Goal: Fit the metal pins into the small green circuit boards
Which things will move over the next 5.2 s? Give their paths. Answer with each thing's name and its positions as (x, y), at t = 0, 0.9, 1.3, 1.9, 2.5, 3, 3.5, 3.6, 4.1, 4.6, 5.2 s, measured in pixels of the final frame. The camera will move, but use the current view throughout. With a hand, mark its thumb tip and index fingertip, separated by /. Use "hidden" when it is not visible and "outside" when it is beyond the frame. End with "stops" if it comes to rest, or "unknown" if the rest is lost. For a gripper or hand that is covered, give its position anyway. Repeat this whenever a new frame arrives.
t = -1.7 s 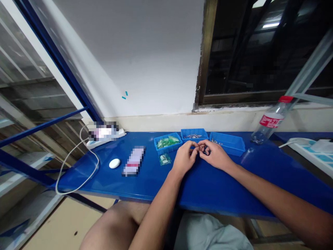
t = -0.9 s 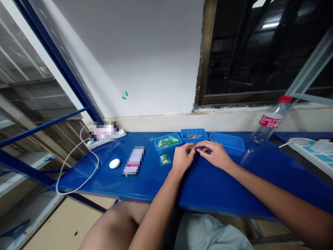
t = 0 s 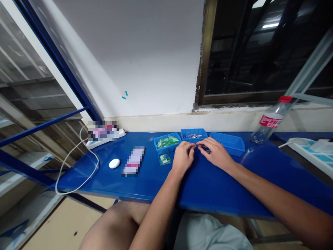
thin metal pin: (196, 145) (196, 147) (197, 151) (197, 146) (202, 138) hidden hidden hidden hidden hidden hidden
left hand: (193, 148)/(198, 146) (195, 149)/(193, 137) (198, 155)/(199, 143) (196, 146)/(193, 135) (200, 157)/(203, 152) (195, 154)/(200, 154) (193, 150)/(198, 149) (195, 149)/(198, 149) (200, 149)/(198, 142) (195, 150)/(194, 136) (194, 150)/(194, 137)
right hand: (201, 148)/(196, 147) (198, 150)/(196, 148) (199, 152)/(200, 154) (199, 149)/(200, 153) (202, 143)/(202, 145) (200, 144)/(201, 150) (200, 150)/(197, 148) (200, 151)/(197, 147) (201, 150)/(199, 149) (199, 148)/(196, 145) (201, 153)/(193, 143)

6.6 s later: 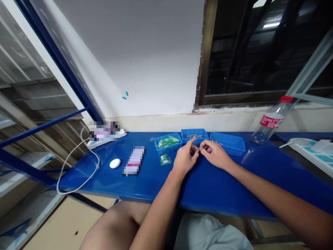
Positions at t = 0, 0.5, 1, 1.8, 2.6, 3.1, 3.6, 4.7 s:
left hand: (198, 153)/(198, 140) (198, 146)/(197, 146) (192, 148)/(196, 145) (196, 151)/(197, 147) (199, 148)/(195, 139) (197, 153)/(197, 141) (195, 145)/(190, 136) (199, 154)/(200, 148)
right hand: (201, 149)/(201, 151) (199, 148)/(197, 149) (199, 147)/(198, 149) (201, 146)/(198, 143) (201, 149)/(198, 147) (199, 149)/(198, 151) (198, 148)/(196, 151) (211, 168)/(202, 152)

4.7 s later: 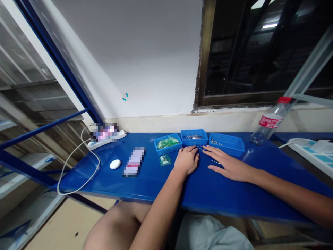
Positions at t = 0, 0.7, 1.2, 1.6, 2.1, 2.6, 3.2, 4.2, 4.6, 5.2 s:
thin metal pin: hidden hidden hidden hidden (191, 148) (194, 147) (196, 146) (198, 146) (195, 150) (196, 147)
left hand: (198, 155)/(199, 149) (196, 159)/(200, 157) (193, 158)/(196, 153) (186, 154)/(190, 150) (188, 149)/(192, 148) (192, 149)/(194, 145) (196, 148)/(197, 144) (198, 149)/(198, 145) (196, 154)/(195, 139) (195, 146)/(193, 138)
right hand: (210, 168)/(202, 153) (204, 162)/(196, 151) (202, 160)/(194, 153) (195, 159)/(189, 161) (195, 152)/(189, 151) (198, 149)/(193, 149) (200, 147)/(198, 148) (199, 149)/(196, 148) (196, 151)/(197, 152) (196, 151)/(196, 155)

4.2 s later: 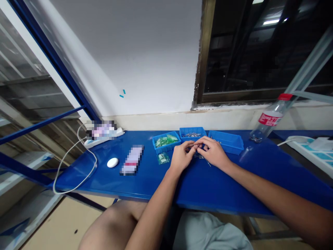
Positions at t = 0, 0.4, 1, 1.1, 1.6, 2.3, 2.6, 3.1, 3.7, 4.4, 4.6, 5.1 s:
thin metal pin: (196, 144) (193, 148) (195, 145) (195, 145) (199, 138) hidden hidden hidden hidden hidden hidden hidden
left hand: (196, 147)/(197, 143) (194, 152)/(193, 137) (194, 144)/(191, 136) (194, 144)/(192, 135) (197, 155)/(199, 153) (190, 152)/(194, 152) (190, 148)/(192, 140) (193, 147)/(195, 145) (197, 147)/(195, 142) (195, 150)/(193, 141) (193, 148)/(191, 139) (195, 145)/(194, 143)
right hand: (197, 147)/(195, 146) (195, 149)/(195, 150) (195, 149)/(195, 153) (195, 148)/(194, 152) (199, 139)/(197, 142) (196, 145)/(197, 151) (196, 146)/(195, 144) (197, 148)/(196, 147) (199, 147)/(197, 146) (196, 148)/(196, 149) stops

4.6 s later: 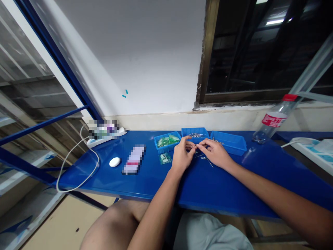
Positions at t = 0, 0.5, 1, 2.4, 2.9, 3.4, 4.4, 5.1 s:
thin metal pin: hidden hidden hidden hidden hidden hidden (198, 142) (197, 149)
left hand: (196, 148)/(193, 139) (197, 146)/(197, 143) (194, 143)/(195, 142) (195, 147)/(197, 140) (194, 146)/(195, 137) (192, 153)/(196, 149) (198, 145)/(197, 141) (197, 152)/(197, 140)

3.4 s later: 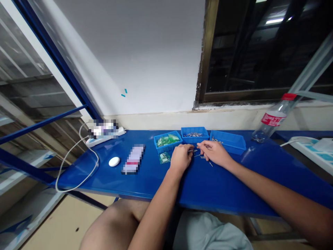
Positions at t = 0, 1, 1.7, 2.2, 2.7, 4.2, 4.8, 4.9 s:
thin metal pin: hidden (198, 141) (196, 148) (198, 147) (197, 145) (201, 139) hidden hidden
left hand: (191, 152)/(196, 149) (197, 144)/(196, 141) (196, 152)/(197, 139) (197, 149)/(196, 136) (198, 145)/(196, 141) (191, 153)/(196, 152) (193, 147)/(195, 145) (193, 146)/(196, 146)
right hand: (197, 146)/(201, 152) (200, 149)/(198, 142) (197, 149)/(199, 151) (200, 147)/(200, 149) (197, 149)/(195, 149) (200, 139)/(201, 144) (197, 149)/(197, 148) (197, 149)/(197, 149)

